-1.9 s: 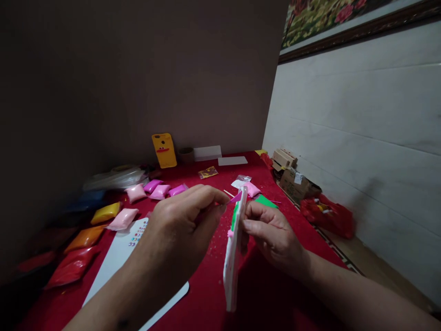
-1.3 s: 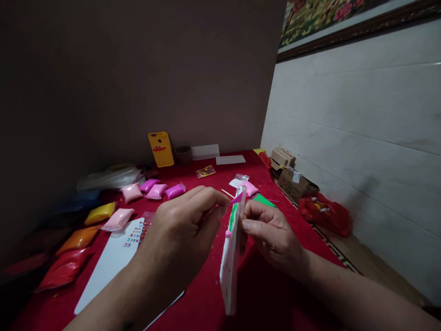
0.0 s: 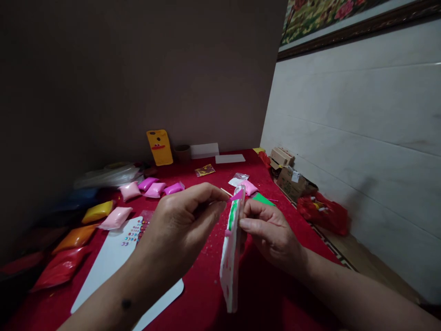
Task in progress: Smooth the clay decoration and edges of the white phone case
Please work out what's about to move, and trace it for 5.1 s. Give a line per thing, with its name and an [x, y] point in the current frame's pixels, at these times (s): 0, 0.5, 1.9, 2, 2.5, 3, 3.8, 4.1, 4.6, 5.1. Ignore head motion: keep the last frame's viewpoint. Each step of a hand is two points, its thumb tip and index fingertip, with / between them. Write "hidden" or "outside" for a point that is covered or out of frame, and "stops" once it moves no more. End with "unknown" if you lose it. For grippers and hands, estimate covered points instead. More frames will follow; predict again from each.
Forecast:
white clay-decorated phone case: [232, 241] [232, 240] [228, 237] [228, 237] [229, 236] [230, 233] [230, 230] [230, 230] [229, 227] [230, 226]
pink sculpting tool: [235, 198] [233, 196] [225, 233] [225, 232] [226, 235] [225, 235] [223, 235] stops
left hand: [226, 204]/[232, 205] [222, 204]/[228, 212] [211, 244]/[220, 250] [212, 244]/[219, 250] [210, 247]/[219, 254] [212, 244]/[219, 255] [209, 243]/[217, 258] [209, 242]/[220, 247] [206, 243]/[215, 250] [206, 242]/[217, 251]
right hand: [241, 223]/[244, 231] [241, 220]/[243, 228] [238, 218]/[238, 225] [239, 218]/[239, 225] [241, 215]/[241, 223] [241, 212]/[241, 219] [240, 212]/[237, 216] [241, 213]/[239, 217] stops

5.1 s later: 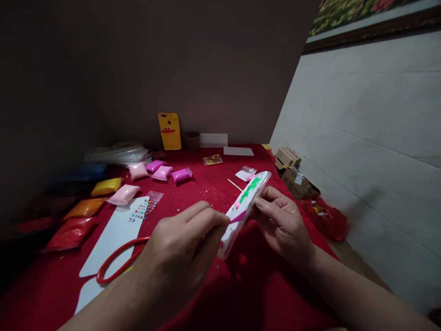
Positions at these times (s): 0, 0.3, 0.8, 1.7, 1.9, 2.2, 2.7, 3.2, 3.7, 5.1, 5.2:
white clay-decorated phone case: [243, 212] [241, 213] [240, 210] [225, 217] [224, 220] [224, 220] [228, 222] [236, 220] [236, 219] [233, 221] [233, 222]
pink sculpting tool: [235, 219] [236, 218] [232, 212] [202, 181] [200, 181] [196, 178] [231, 200] [246, 193] [244, 192] [245, 189] [245, 188]
left hand: [219, 225]/[230, 235] [222, 224]/[232, 233] [216, 220]/[228, 223] [198, 187]/[197, 185] [198, 186]/[195, 185] [195, 184]/[193, 183] [215, 212]/[227, 208] [236, 198]/[241, 205] [235, 198]/[239, 204] [238, 194]/[242, 201] [236, 194]/[242, 201]
right hand: [256, 199]/[255, 203] [255, 203]/[252, 205] [254, 206]/[251, 203] [248, 202]/[245, 191] [248, 201]/[243, 190] [248, 201]/[243, 189] [241, 212]/[238, 215] [244, 210]/[249, 220] stops

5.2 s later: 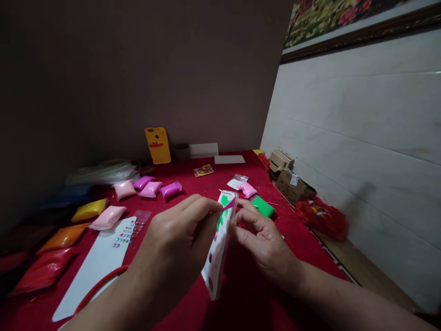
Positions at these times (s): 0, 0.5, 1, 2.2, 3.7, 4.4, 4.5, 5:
white clay-decorated phone case: [219, 242] [219, 242] [220, 241] [223, 239] [219, 228] [218, 222] [215, 218] [206, 212]
pink sculpting tool: [227, 206] [227, 207] [228, 208] [230, 211] [189, 217] [186, 216] [184, 214] [180, 214]
left hand: [218, 213]/[225, 220] [214, 214]/[222, 218] [217, 216]/[223, 223] [219, 219]/[226, 226] [196, 230]/[194, 242] [197, 227]/[200, 228] [195, 224]/[200, 227] [189, 220]/[198, 218]
right hand: [229, 228]/[232, 239] [229, 228]/[230, 239] [230, 227]/[232, 238] [234, 223]/[235, 234] [235, 210]/[231, 201] [234, 207]/[224, 199] [233, 209]/[224, 201] [224, 233]/[223, 216]

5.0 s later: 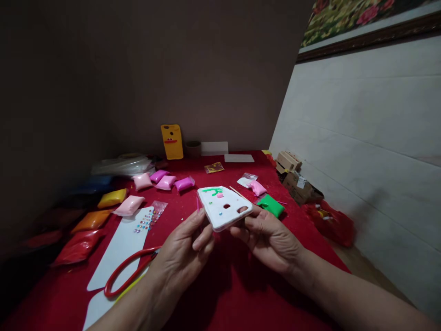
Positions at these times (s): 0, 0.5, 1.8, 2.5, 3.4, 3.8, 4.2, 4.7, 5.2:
white clay-decorated phone case: [224, 203] [224, 202] [249, 198] [250, 197] [250, 196] [251, 196] [250, 195] [248, 194] [245, 195]
pink sculpting tool: [198, 204] [201, 206] [253, 210] stops
left hand: [206, 210]/[215, 209] [213, 211]/[217, 207] [237, 223]/[252, 220] [235, 220]/[240, 231] [226, 217]/[237, 225] [228, 214]/[237, 223] [232, 215]/[237, 227] [233, 212]/[243, 218] [233, 207]/[241, 212]
right hand: [243, 222]/[240, 207] [245, 213]/[246, 209] [255, 211]/[255, 208] [252, 212]/[251, 208] [253, 210]/[253, 207] [255, 209]/[255, 206] [254, 209]/[256, 207] [252, 215]/[257, 213] [253, 216]/[254, 208]

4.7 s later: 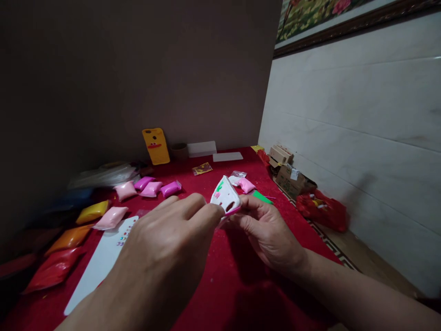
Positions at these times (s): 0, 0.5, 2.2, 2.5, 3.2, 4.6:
pink sculpting tool: [230, 212] [229, 212] hidden hidden [225, 204] [230, 205]

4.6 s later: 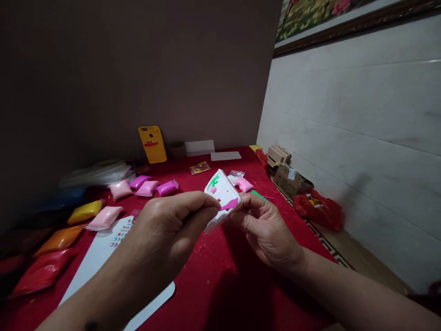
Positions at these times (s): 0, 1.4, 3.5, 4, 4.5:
white clay-decorated phone case: [222, 195] [202, 212] [194, 204] [205, 204] [215, 203]
pink sculpting tool: [227, 206] [164, 208] [153, 199] [169, 201] [160, 197]
left hand: [216, 210]/[222, 220] [154, 215]/[160, 224] [158, 204]/[164, 205] [174, 209]/[178, 211] [163, 214]/[162, 218]
right hand: [229, 217]/[235, 212] [227, 208]/[229, 205] [234, 209]/[224, 199] [246, 208]/[243, 204] [240, 214]/[245, 210]

